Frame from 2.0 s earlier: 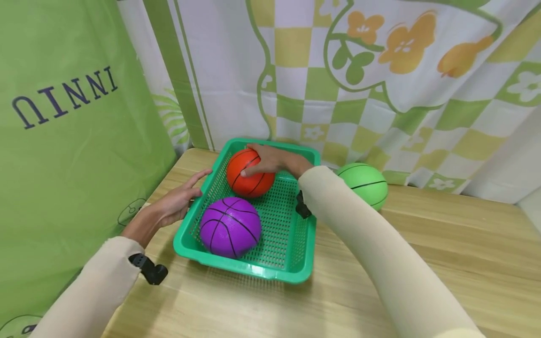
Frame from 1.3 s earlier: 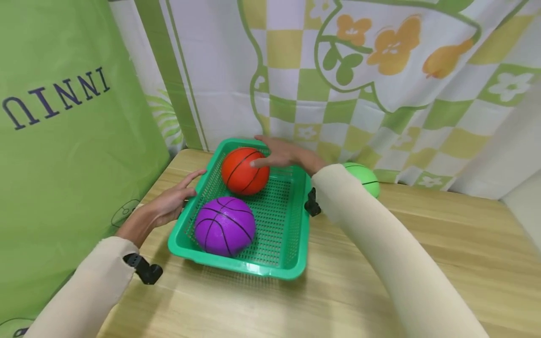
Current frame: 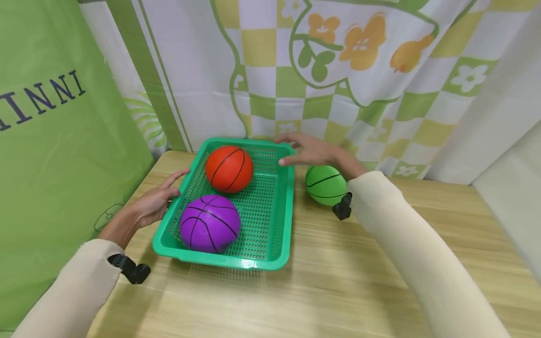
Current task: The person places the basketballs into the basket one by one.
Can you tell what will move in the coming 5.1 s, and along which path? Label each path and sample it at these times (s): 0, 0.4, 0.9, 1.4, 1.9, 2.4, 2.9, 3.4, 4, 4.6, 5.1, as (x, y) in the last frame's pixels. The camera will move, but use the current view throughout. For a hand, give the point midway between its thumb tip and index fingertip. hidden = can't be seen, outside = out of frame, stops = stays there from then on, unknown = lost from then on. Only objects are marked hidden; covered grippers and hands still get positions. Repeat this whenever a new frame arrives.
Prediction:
right hand: (281, 152) (295, 150) (314, 148) (339, 150) (361, 155) (369, 166) (363, 172) (352, 169) (339, 171) (336, 171) (341, 174)

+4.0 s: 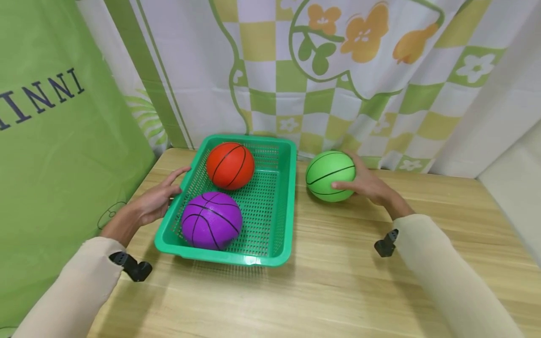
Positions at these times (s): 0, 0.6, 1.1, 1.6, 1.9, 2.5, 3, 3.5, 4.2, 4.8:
green basketball: (330, 177) (331, 177) (338, 181) (333, 171) (333, 169) (321, 156) (304, 155) (275, 161) (256, 176) (255, 182)
right hand: (342, 167) (338, 167) (343, 170) (342, 159) (343, 157) (330, 145) (312, 145) (284, 151) (261, 169) (260, 177)

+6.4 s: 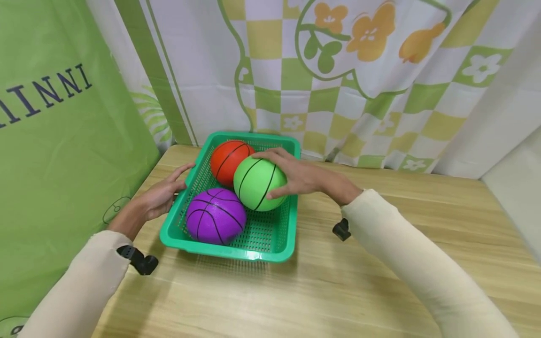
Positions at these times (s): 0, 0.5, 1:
right hand: (263, 177) (269, 173) (291, 167)

